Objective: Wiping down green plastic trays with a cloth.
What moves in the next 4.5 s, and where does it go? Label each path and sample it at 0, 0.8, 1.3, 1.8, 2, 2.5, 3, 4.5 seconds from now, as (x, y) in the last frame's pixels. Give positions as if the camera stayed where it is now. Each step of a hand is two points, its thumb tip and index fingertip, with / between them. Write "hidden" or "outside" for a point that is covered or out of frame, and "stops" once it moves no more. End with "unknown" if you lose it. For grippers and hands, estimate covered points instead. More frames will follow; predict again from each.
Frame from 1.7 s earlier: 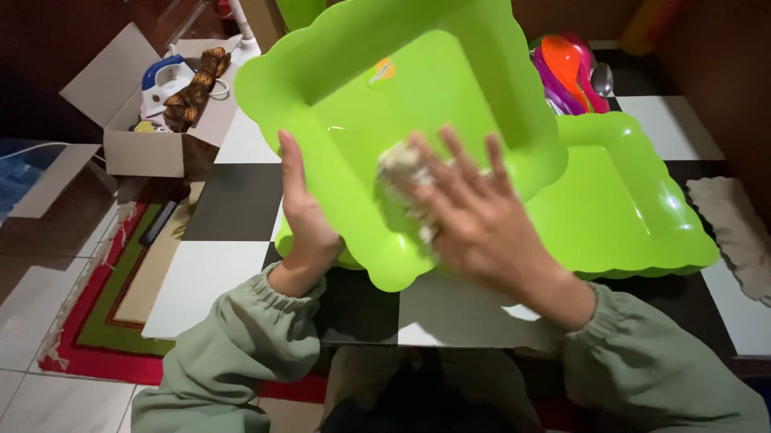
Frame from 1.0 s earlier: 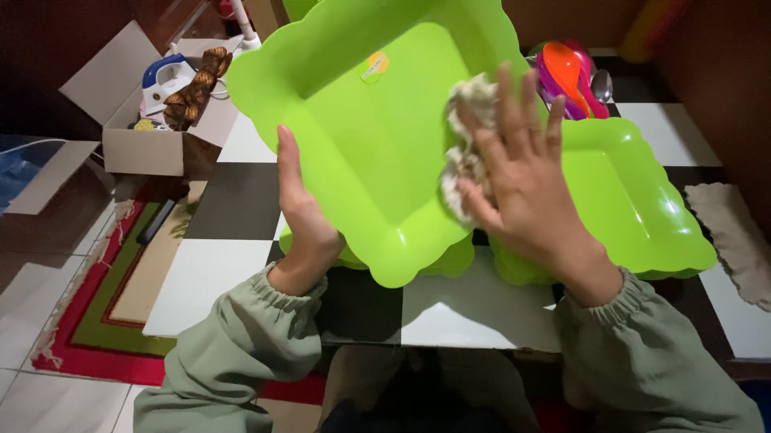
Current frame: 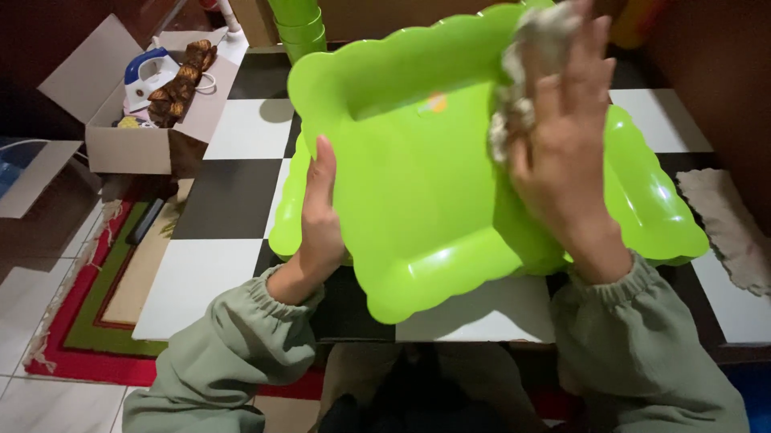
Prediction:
green square plastic tray: (440, 162) (427, 143) (455, 156) (478, 183) (481, 184) (464, 174) (483, 191) (390, 84)
off-white checked cloth: (530, 72) (398, 181) (365, 184) (466, 81) (404, 135) (462, 104) (503, 74) (483, 190)
left hand: (324, 143)/(387, 138) (316, 157)/(357, 128) (350, 187)/(372, 139) (403, 199)/(401, 156) (394, 194)/(399, 152) (383, 187)/(383, 140) (397, 198)/(409, 161) (351, 189)/(366, 107)
right hand: (522, 114)/(533, 57) (397, 224)/(387, 158) (376, 222)/(343, 178) (428, 143)/(462, 38) (408, 184)/(381, 128) (424, 161)/(464, 69) (464, 117)/(506, 29) (480, 183)/(490, 170)

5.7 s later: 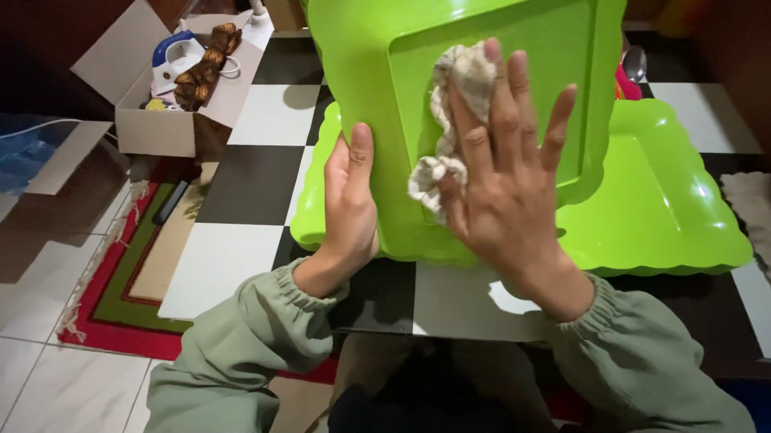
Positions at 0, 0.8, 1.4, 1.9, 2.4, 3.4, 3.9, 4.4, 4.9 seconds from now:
green square plastic tray: (476, 102) (460, 114) (448, 98) (509, 90) (507, 99) (506, 117) (462, 142) (481, 131) (518, 128)
off-white checked cloth: (455, 120) (534, 102) (538, 97) (547, 90) (495, 111) (495, 98) (586, 47) (618, 50) (401, 90)
left hand: (357, 130)/(392, 114) (355, 142)/(395, 129) (327, 137)/(369, 117) (414, 166)/(434, 126) (415, 171)/(438, 141) (377, 189)/(409, 163) (337, 175)/(382, 157) (334, 131)/(380, 126) (378, 135)/(400, 117)
right hand: (444, 156)/(456, 87) (523, 106)/(572, 27) (499, 133)/(542, 45) (514, 127)/(557, 34) (481, 156)/(472, 74) (494, 98)/(509, 6) (640, 62)/(623, 12) (668, 50)/(648, 19) (447, 80)/(446, 26)

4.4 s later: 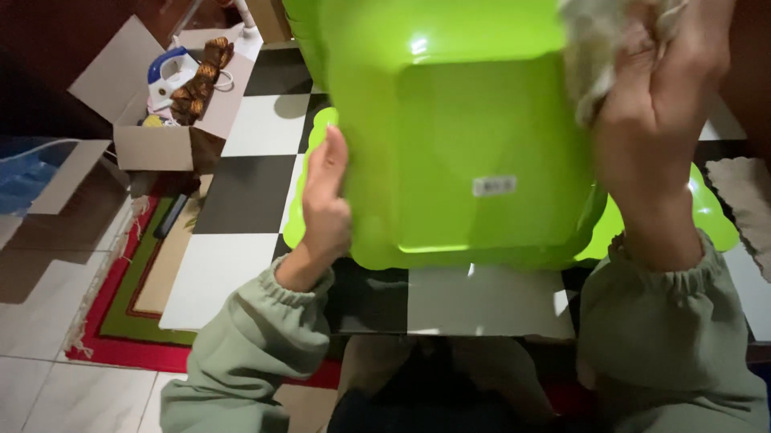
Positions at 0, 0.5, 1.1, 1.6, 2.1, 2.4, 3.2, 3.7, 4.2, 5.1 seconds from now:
green square plastic tray: (470, 132) (506, 127) (416, 81) (427, 70) (396, 76) (396, 78) (500, 133) (509, 168) (501, 151) (435, 104)
off-white checked cloth: (596, 48) (389, 98) (368, 158) (363, 195) (483, 114) (505, 137) (588, 143) (560, 134) (459, 132) (401, 204)
left hand: (327, 140)/(372, 133) (370, 141)/(391, 123) (303, 122)/(325, 105) (287, 111)/(331, 99) (289, 111)/(322, 88) (291, 106)/(331, 81) (364, 117)/(384, 110) (387, 133)/(422, 129) (321, 123)/(391, 100) (307, 128)/(346, 122)
right hand: (644, 46)/(622, 17) (432, 86)/(428, 34) (360, 224)/(346, 172) (376, 246)/(360, 196) (477, 157)/(477, 83) (521, 105)/(512, 37) (656, 41)/(633, 47) (601, 45)/(578, 41) (390, 175)/(352, 140) (385, 274)/(357, 211)

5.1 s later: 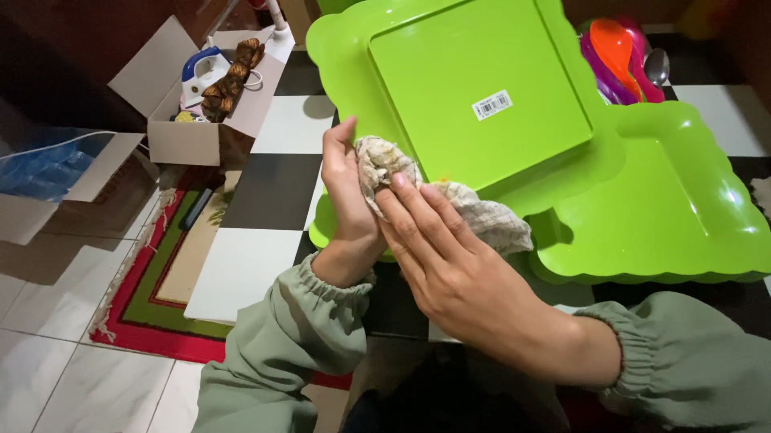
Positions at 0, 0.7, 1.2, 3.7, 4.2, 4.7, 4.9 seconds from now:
green square plastic tray: (470, 102) (471, 114) (764, 101) (658, 181) stops
green square plastic tray: (404, 192) (404, 192) (404, 192) (537, 151) (511, 150) (512, 157) (493, 150)
off-white checked cloth: (434, 198) (471, 168) (758, 163) hidden (410, 86) (487, 50) (525, 53)
left hand: (342, 121)/(380, 117) (347, 114)/(395, 94) (484, 158)/(493, 170) (454, 127)/(488, 125) (418, 146)/(430, 122) (411, 144)/(438, 132) (409, 151)/(438, 146)
right hand: (414, 268)/(390, 204) (487, 208)/(471, 190) outside unknown

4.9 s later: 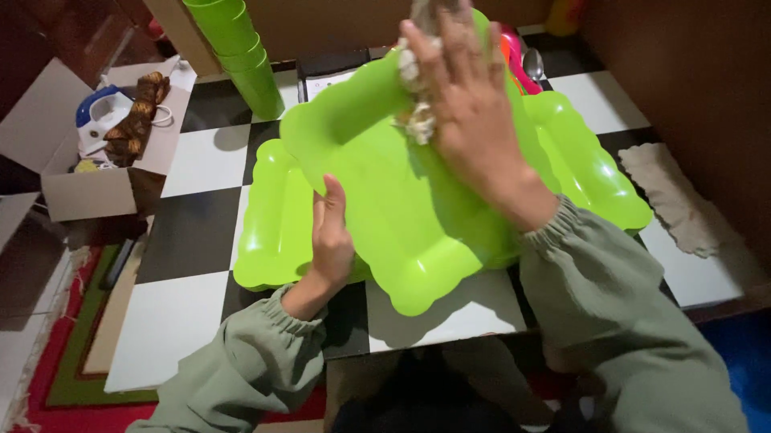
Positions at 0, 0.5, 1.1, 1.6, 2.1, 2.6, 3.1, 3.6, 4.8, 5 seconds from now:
green square plastic tray: (416, 162) (423, 159) (435, 164) (416, 143) (336, 99) (345, 112) (340, 110) (349, 116) (410, 141) (411, 148)
off-white checked cloth: (422, 72) (479, 60) (399, 116) (347, 187) (357, 199) (373, 204) (422, 149) (480, 106) (330, 208) (330, 201)
left hand: (331, 178)/(362, 167) (338, 181)/(352, 155) (339, 181)/(352, 149) (293, 168)/(359, 154) (238, 158)/(240, 126) (231, 150)/(266, 121) (225, 148)/(264, 111) (239, 152)/(282, 119) (273, 170)/(329, 170) (265, 174)/(335, 153)
right hand: (413, 101)/(415, 20) (453, 96)/(473, 48) (387, 171)/(385, 126) (353, 239)/(325, 184) (361, 246)/(340, 198) (374, 243)/(349, 193) (415, 182)/(407, 144) (456, 136)/(463, 63) (337, 262)/(306, 207) (334, 258)/(305, 204)

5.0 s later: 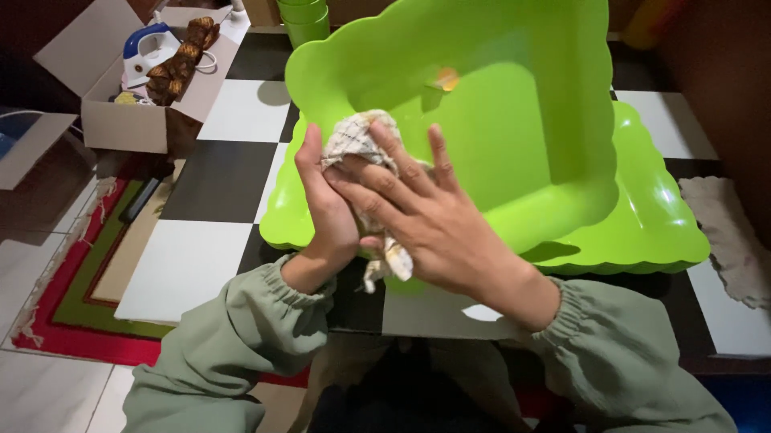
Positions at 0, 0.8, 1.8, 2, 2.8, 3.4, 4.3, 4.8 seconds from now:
green square plastic tray: (458, 135) (442, 125) (459, 143) (471, 142) (460, 149) (445, 138) (523, 60) (405, 91)
off-white checked cloth: (365, 174) (494, 101) (491, 76) (419, 122) (547, 57) (563, 67) (652, 137) (439, 235)
left hand: (303, 133)/(377, 125) (329, 146)/(354, 125) (326, 134)/(385, 123) (337, 140)/(391, 131) (339, 143)/(391, 133) (315, 130)/(378, 116) (287, 121)/(275, 63) (322, 91)/(356, 73)
right hand: (358, 233)/(339, 173) (457, 140)/(486, 60) (464, 120)/(492, 28) (395, 181)/(400, 90) (508, 81)/(559, 2) (537, 87)/(591, 5) (588, 169)/(608, 127) (434, 235)/(440, 229)

